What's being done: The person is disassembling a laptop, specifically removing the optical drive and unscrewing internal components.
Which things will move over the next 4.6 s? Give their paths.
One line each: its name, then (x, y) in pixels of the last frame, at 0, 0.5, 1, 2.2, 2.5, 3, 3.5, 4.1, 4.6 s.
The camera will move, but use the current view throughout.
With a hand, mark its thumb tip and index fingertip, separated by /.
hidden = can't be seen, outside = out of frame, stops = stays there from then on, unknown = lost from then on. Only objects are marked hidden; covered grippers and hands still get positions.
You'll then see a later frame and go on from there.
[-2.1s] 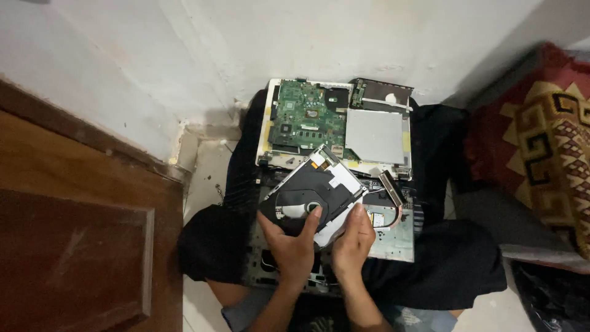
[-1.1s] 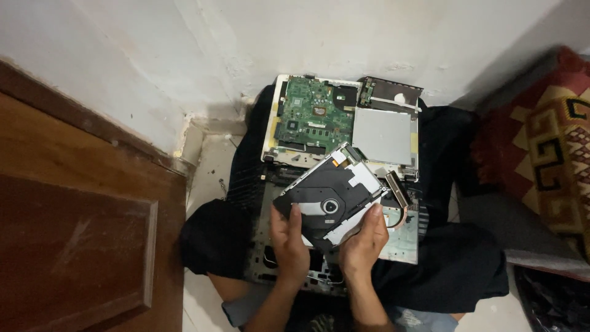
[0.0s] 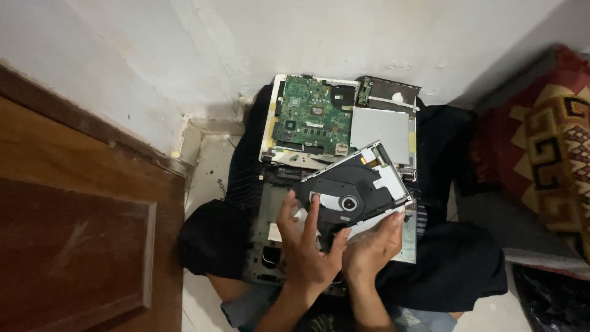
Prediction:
black and silver optical drive: (354, 194) (356, 194) (356, 195) (359, 194) (357, 200) (359, 205) (362, 205) (349, 225) (346, 237)
left hand: (346, 230)/(316, 196) (349, 233)/(337, 206) (350, 235)/(336, 205) (342, 239)/(303, 203) (312, 227)/(293, 198) (314, 237)/(295, 208) (316, 240)/(297, 211) (312, 250)/(294, 216) (303, 262)/(289, 237)
right hand: (401, 216)/(388, 195) (403, 219)/(381, 217) (404, 218)/(379, 206) (406, 217)/(393, 194) (404, 218)/(393, 196) (409, 219)/(400, 198) (415, 220)/(404, 197) (392, 225)/(376, 216) (392, 243)/(374, 245)

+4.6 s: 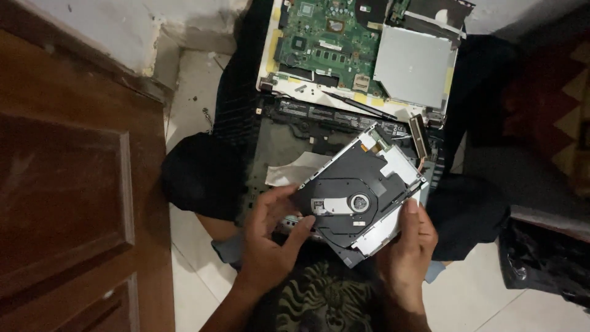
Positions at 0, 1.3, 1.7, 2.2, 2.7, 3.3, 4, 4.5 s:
black and silver optical drive: (360, 193) (362, 202) (365, 199) (364, 201) (356, 198) (347, 201) (347, 201) (350, 197)
left hand: (310, 220)/(293, 189) (331, 214)/(324, 211) (333, 211)/(325, 215) (317, 209)/(330, 207) (320, 210)/(330, 213) (319, 217)/(317, 233) (317, 217)/(310, 233) (316, 216)/(312, 231)
right hand: (413, 203)/(389, 203) (412, 209)/(409, 241) (410, 207)/(384, 208) (413, 196)/(419, 231) (414, 187)/(420, 179) (344, 240)/(332, 233) (324, 244)/(327, 237) (332, 237)/(327, 231)

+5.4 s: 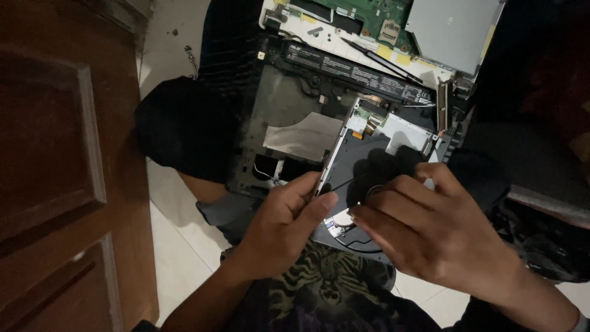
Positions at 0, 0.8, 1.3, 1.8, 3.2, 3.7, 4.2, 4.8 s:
black and silver optical drive: (376, 177) (376, 178) (380, 176) (374, 169) (367, 165) (353, 162) (355, 166) (361, 171)
left hand: (333, 196)/(337, 209) (331, 201)/(326, 215) (334, 202)/(338, 209) (328, 194)/(341, 193) (328, 190)/(331, 198) (315, 184)/(327, 186) (324, 188)/(308, 206) (332, 189)/(312, 206)
right hand: (359, 220)/(358, 210) (366, 238)/(367, 233) (373, 242)/(379, 246) (395, 234)/(404, 253) (351, 231)/(344, 221) (335, 225)/(331, 212) (332, 221)/(333, 216) (334, 219)/(345, 223)

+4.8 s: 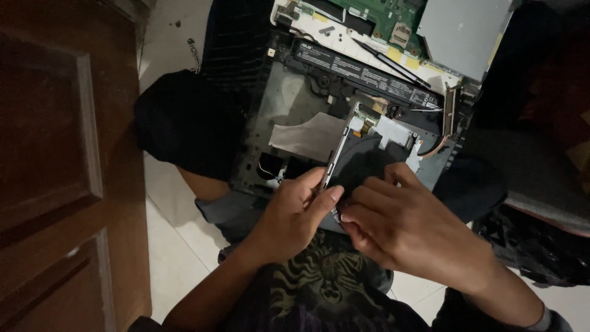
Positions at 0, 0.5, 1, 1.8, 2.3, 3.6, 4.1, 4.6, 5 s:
black and silver optical drive: (371, 172) (275, 124) (287, 130) (320, 144) (319, 145) (325, 139) (323, 136) (331, 142) (330, 141)
left hand: (340, 189)/(320, 207) (242, 150)/(254, 135) (250, 148)/(266, 140) (273, 167)/(289, 167) (281, 167)/(293, 173) (292, 174)/(305, 170) (291, 172)/(304, 152) stops
right hand: (343, 220)/(354, 225) (367, 168)/(370, 167) (344, 147)/(347, 141) (357, 183)/(361, 175) (291, 235)/(299, 191) (302, 231)/(318, 200) (303, 220)/(326, 179) (306, 223)/(326, 171) (301, 230)/(317, 184)

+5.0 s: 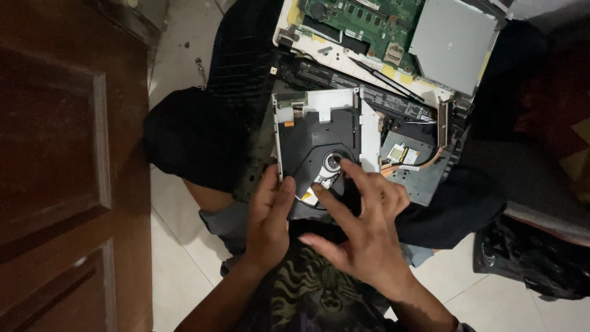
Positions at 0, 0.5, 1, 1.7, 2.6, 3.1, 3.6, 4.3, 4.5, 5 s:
black and silver optical drive: (327, 150) (337, 157) (338, 162) (336, 157) (340, 158) (338, 158) (339, 167) stops
left hand: (290, 181)/(304, 161) (300, 183)/(312, 180) (299, 185)/(307, 194) (300, 183)/(309, 188) (303, 186)/(312, 192) (298, 181)/(309, 185) (295, 183)/(305, 194) (298, 183)/(310, 192) (298, 184)/(305, 198) (300, 186)/(307, 198)
right hand: (300, 236)/(315, 191) (327, 201)/(330, 186) (313, 212)/(325, 193) (325, 195)/(336, 184) (322, 199)/(332, 186) (347, 193)/(353, 177) (333, 200)/(348, 176) (338, 191)/(346, 178) (320, 207)/(345, 172) (316, 219)/(319, 213)

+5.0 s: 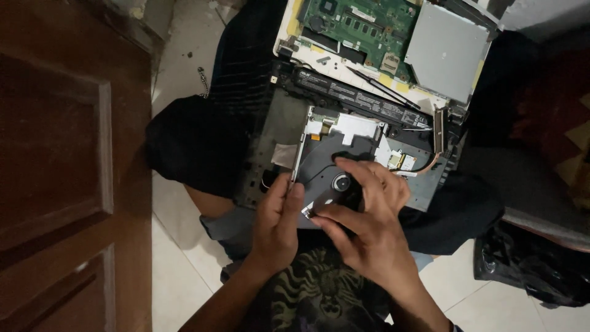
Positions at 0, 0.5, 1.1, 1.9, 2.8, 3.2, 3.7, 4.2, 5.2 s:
black and silver optical drive: (340, 172) (345, 172) (343, 169) (338, 169) (336, 168) (335, 168) (336, 168) (330, 167) (332, 202)
left hand: (298, 189)/(305, 201) (304, 189)/(314, 199) (302, 187)/(310, 198) (300, 186)/(306, 200) (297, 186)/(307, 196) (296, 186)/(305, 197) (297, 184)/(302, 201) (293, 184)/(300, 198) (314, 219)/(310, 196)
right hand: (313, 221)/(316, 215) (317, 214)/(320, 210) (316, 209)/(324, 210) (337, 202)/(336, 196) (316, 207)/(327, 190) (313, 207)/(327, 192) (310, 211)/(324, 195) (308, 207)/(320, 197) (358, 217)/(373, 184)

